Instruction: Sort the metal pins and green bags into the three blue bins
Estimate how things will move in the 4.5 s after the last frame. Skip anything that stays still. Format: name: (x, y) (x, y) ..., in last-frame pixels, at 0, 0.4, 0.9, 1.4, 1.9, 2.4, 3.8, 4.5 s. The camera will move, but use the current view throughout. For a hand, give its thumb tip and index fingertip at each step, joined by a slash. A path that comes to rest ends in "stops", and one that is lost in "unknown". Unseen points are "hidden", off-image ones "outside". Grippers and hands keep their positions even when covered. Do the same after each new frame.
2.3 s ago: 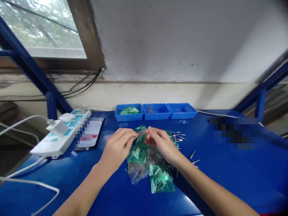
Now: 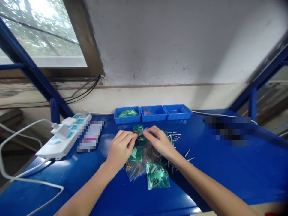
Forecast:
small clear bag of pins: (141, 134) (171, 103) hidden hidden hidden hidden hidden hidden
small clear bag of pins: hidden hidden (143, 137) (159, 119) hidden hidden hidden hidden
small clear bag of pins: hidden hidden hidden hidden hidden hidden (139, 137) (145, 124)
left hand: (135, 138)/(138, 137) (147, 149)/(145, 141) (136, 140)/(139, 140) (146, 151)/(146, 141) (137, 142)/(141, 143) (137, 138)/(142, 142) (134, 138)/(135, 139) (135, 136)/(139, 138)
right hand: (144, 133)/(142, 136) (177, 111)/(175, 108) (155, 124)/(153, 130) (166, 117)/(166, 118) (153, 119)/(154, 123) (146, 134)/(146, 136) (143, 127)/(141, 137) (148, 129)/(147, 129)

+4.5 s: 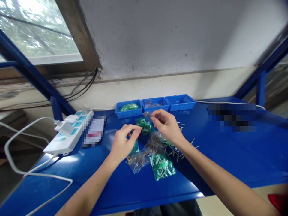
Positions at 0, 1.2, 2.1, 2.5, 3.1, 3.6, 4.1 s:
small clear bag of pins: hidden (134, 137) (285, 50) hidden hidden hidden hidden
small clear bag of pins: hidden (133, 164) (135, 165) (139, 132) (162, 100) hidden hidden
small clear bag of pins: hidden hidden hidden hidden hidden (135, 148) (151, 121)
left hand: (138, 128)/(142, 129) (131, 137)/(134, 137) (138, 157)/(136, 154) (135, 133)/(135, 136) (140, 154)/(143, 146) (134, 141)/(137, 138) (148, 128)/(153, 128)
right hand: (151, 120)/(150, 120) (146, 120)/(147, 125) (223, 77)/(219, 71) (145, 120)/(145, 129) (171, 102)/(170, 103) (157, 118)/(154, 118) (158, 115)/(157, 119)

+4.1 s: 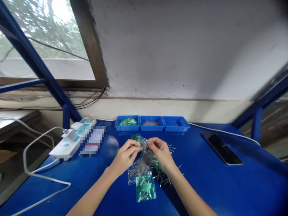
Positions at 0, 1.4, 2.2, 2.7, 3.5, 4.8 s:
small clear bag of pins: (142, 144) (202, 110) hidden hidden hidden hidden
small clear bag of pins: hidden hidden (137, 151) (208, 117) hidden hidden
left hand: (138, 150)/(143, 150) (135, 161)/(133, 159) (132, 152)/(136, 156) (144, 155)/(141, 157) (143, 160)/(145, 156) (139, 160)/(140, 158)
right hand: (148, 140)/(148, 143) (189, 121)/(187, 112) (138, 146)/(138, 147) (187, 123)/(187, 115) (181, 126)/(185, 125) unknown

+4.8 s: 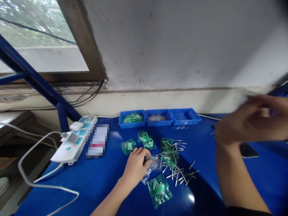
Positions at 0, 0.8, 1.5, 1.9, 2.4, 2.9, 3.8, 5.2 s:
small clear bag of pins: hidden hidden (144, 176) (142, 172) (143, 156) (146, 153) hidden hidden
small clear bag of pins: hidden hidden (155, 165) (155, 165) (155, 165) (155, 165) (147, 152) hidden
left hand: (149, 160)/(150, 157) (147, 155)/(146, 149) (148, 153)/(150, 155) (142, 168)/(142, 161) (138, 153)/(138, 157) (139, 150)/(141, 151) (142, 152)/(144, 156) (142, 156)/(143, 158)

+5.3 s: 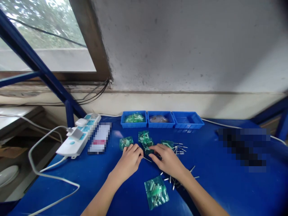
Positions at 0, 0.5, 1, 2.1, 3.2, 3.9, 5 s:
large green bag of pins: (156, 193) (156, 193) (156, 184) (133, 118) hidden hidden hidden
small green bag of pins: (126, 143) (126, 143) (126, 143) (126, 143) (132, 143) hidden hidden
green bag of pins: (148, 145) (148, 145) (148, 145) (148, 145) (148, 145) (152, 151) hidden
left hand: (142, 155)/(143, 157) (143, 152)/(145, 157) (158, 184)/(156, 174) (132, 123)/(132, 119) (133, 143)/(131, 140) (148, 152)/(152, 155) (169, 157)/(162, 149)
right hand: (152, 154)/(148, 149) (153, 154)/(151, 155) (184, 131)/(187, 127) (162, 146)/(157, 142) (176, 135)/(175, 136) (162, 153)/(152, 152) (185, 134)/(185, 136)

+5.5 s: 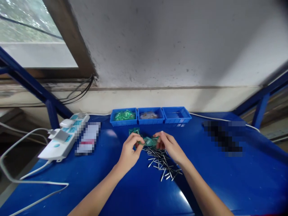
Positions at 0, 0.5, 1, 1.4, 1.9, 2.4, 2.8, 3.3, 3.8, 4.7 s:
green bag of pins: (151, 142) (143, 144) (125, 115) hidden hidden hidden hidden hidden hidden hidden
green bag of pins: (157, 142) (157, 142) (157, 142) (157, 141) (150, 137) (146, 141) (142, 142) (122, 117) hidden hidden
green bag of pins: hidden hidden (140, 143) (140, 143) (140, 143) (140, 143) (140, 143) (140, 143) (140, 143) (148, 138)
left hand: (143, 143)/(144, 146) (141, 138)/(145, 145) (123, 116)/(122, 113) (133, 133)/(133, 128) (143, 140)/(148, 145) (139, 145)/(148, 140) (138, 138)/(141, 145) (122, 124)/(123, 120) (122, 121)/(118, 115) (144, 149)/(149, 148)
right hand: (159, 133)/(155, 137) (151, 148)/(145, 148) (154, 139)/(152, 136) (158, 141)/(156, 130) (156, 139)/(152, 138) (150, 139)/(145, 140) (149, 146)/(141, 142) (150, 146)/(146, 141) (156, 140)/(153, 136) (150, 142)/(149, 142)

